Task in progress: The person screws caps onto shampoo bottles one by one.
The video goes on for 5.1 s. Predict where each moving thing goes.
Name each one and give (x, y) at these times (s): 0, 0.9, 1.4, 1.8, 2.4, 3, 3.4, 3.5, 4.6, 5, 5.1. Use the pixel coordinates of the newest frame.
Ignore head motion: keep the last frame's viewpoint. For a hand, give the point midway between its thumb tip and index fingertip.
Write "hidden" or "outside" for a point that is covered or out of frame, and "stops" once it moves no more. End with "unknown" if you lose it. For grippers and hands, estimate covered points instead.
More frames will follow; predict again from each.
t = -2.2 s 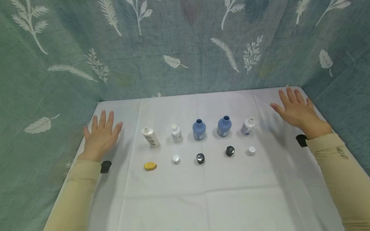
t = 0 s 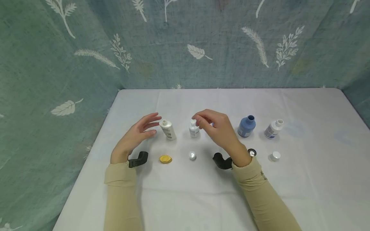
yellow oval cap: (165, 159) (165, 159) (164, 160) (163, 160) (166, 153) (169, 147) (167, 142) (167, 137) (166, 116) stops
left hand: (150, 122) (157, 124) stops
right hand: (187, 119) (155, 155) (157, 163) (155, 161) (157, 155) (162, 147) (160, 142) (159, 138) (159, 116) stops

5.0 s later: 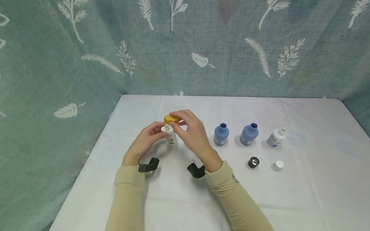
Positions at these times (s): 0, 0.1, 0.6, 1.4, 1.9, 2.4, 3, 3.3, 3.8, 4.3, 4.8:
yellow oval cap: (171, 119) (170, 119) (168, 122) (165, 124) stops
right hand: (164, 119) (163, 119) (161, 121) (158, 125) (159, 126) (158, 127) (159, 127) (159, 127) (159, 127) (163, 125) (164, 126)

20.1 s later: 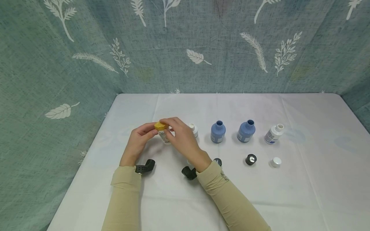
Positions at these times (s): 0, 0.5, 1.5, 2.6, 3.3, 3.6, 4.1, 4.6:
left hand: (152, 127) (151, 128) (146, 128) (125, 110) (167, 110) (179, 115) (183, 119) (185, 124)
right hand: (156, 126) (155, 127) (152, 128) (169, 109) (190, 113) (189, 131) (187, 145) (181, 158)

